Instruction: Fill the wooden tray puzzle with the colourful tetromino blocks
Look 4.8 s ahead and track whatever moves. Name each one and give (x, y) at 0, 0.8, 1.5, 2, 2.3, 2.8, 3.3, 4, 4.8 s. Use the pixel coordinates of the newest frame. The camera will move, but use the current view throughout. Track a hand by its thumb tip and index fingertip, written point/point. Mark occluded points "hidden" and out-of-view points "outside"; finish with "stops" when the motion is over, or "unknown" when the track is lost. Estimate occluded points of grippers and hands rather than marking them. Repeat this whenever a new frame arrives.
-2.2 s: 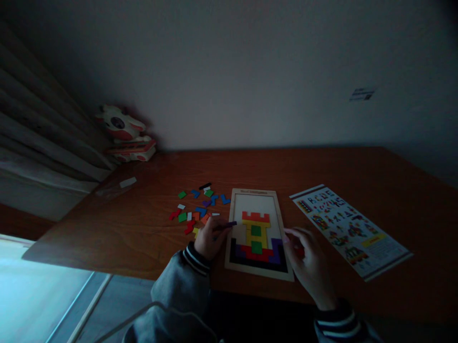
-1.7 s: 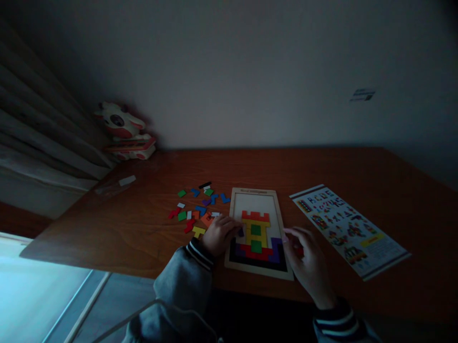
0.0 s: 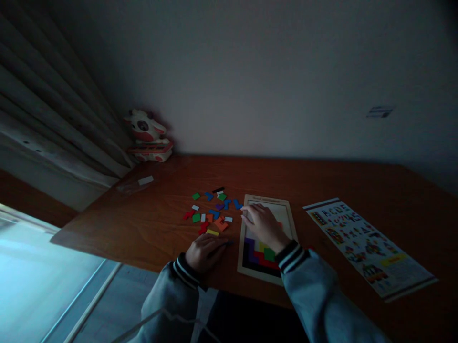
blue block: hidden hidden (224, 246) (250, 235) (253, 233) (251, 233) (254, 242) hidden hidden
blue block: (238, 205) (233, 201) (297, 221) (286, 241) (283, 242) (284, 245) (284, 246) stops
left hand: (222, 247)/(228, 241) (218, 243)/(226, 237) (218, 240)/(227, 240) (248, 238)/(253, 235) (252, 232)/(255, 227) (253, 234)/(255, 228) (256, 240)/(256, 236) (257, 244)/(260, 239) (259, 244)/(264, 234)
right hand: (244, 216)/(241, 211) (238, 203)/(235, 203) (303, 224)/(301, 216) (290, 239)/(285, 235) (285, 241)/(281, 238) (284, 245)/(281, 240) (284, 244)/(281, 239) (284, 244)/(280, 240) (289, 241)/(281, 234)

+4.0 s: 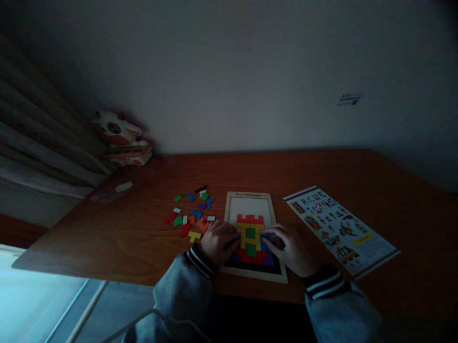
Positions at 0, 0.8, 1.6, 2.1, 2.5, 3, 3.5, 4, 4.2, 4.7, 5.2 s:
red block: (296, 247) (296, 247) (296, 247) (298, 248) (292, 236) (277, 222) (269, 228) (267, 230) stops
left hand: (238, 241)/(242, 236) (240, 241)/(245, 231) (220, 237)/(227, 232) (218, 238)/(224, 235) stops
right hand: (265, 238)/(261, 234) (268, 235)/(261, 228) (300, 245)/(297, 234) (304, 259)/(303, 245) (295, 243)/(295, 235) (279, 226)/(278, 221) (274, 230)/(275, 229) (276, 233)/(270, 230) (275, 231)/(268, 226) (274, 231)/(267, 223) (277, 234)/(269, 221)

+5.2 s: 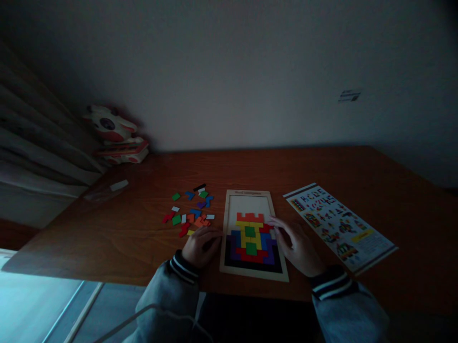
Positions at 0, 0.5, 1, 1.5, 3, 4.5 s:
red block: (185, 229) (185, 231) (185, 232) (197, 224) (233, 227) hidden
left hand: (218, 239)/(225, 235) (193, 226)/(197, 220) (183, 240)/(187, 231) (195, 229)/(200, 217) (232, 228)/(233, 225) (241, 237)/(246, 224)
right hand: (277, 232)/(269, 219) (269, 241)/(261, 229) (276, 235)/(271, 223) (280, 231)/(275, 222) (280, 230)/(275, 225) (266, 239)/(258, 227)

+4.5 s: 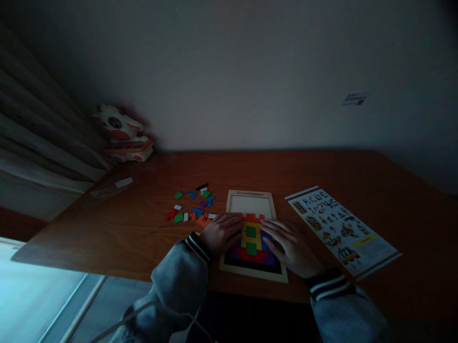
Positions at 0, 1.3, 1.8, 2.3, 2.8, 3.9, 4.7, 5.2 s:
small white block: (212, 216) (212, 216) (212, 216) (210, 217) (210, 215) (271, 234) hidden hidden
left hand: (242, 237)/(247, 224) (187, 225)/(190, 217) (181, 207)/(177, 205) (182, 208)/(181, 203) (204, 217)/(204, 211) (229, 235)/(234, 231) stops
right hand: (267, 240)/(259, 227) (277, 239)/(271, 229) (244, 235)/(239, 230) (211, 216)/(213, 217) (214, 215)/(213, 214) (276, 249)/(268, 240) (273, 246)/(268, 232) (273, 247)/(266, 233)

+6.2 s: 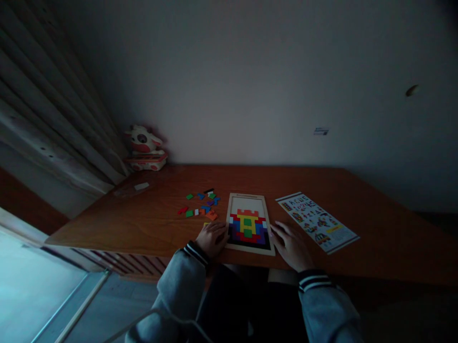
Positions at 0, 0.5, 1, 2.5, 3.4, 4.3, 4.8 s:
left hand: (227, 235)/(230, 228) (226, 233)/(230, 227) (226, 233)/(229, 226) (225, 236)/(231, 227) (202, 227)/(193, 214) (219, 220)/(218, 210) (216, 218)/(218, 216)
right hand: (272, 234)/(270, 226) (271, 235)/(270, 225) (270, 235)/(270, 225) (271, 240)/(271, 228) (275, 244)/(272, 232) (272, 242)/(271, 230) (272, 239)/(271, 229)

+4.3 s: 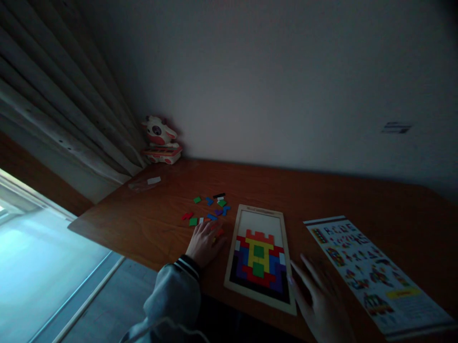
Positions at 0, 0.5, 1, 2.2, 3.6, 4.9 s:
orange block: (220, 232) (220, 236) (221, 239) (248, 229) (243, 222) (243, 226)
left hand: (225, 238)/(225, 224) (222, 234)/(225, 231) (223, 242)/(224, 232) (247, 241)/(249, 224) (245, 224)/(250, 223) (244, 232)/(246, 221)
right hand: (291, 284)/(291, 263) (292, 281)/(292, 263) (292, 280)/(293, 262) (251, 229)/(247, 225) (291, 253)/(286, 247) (290, 253)/(286, 248)

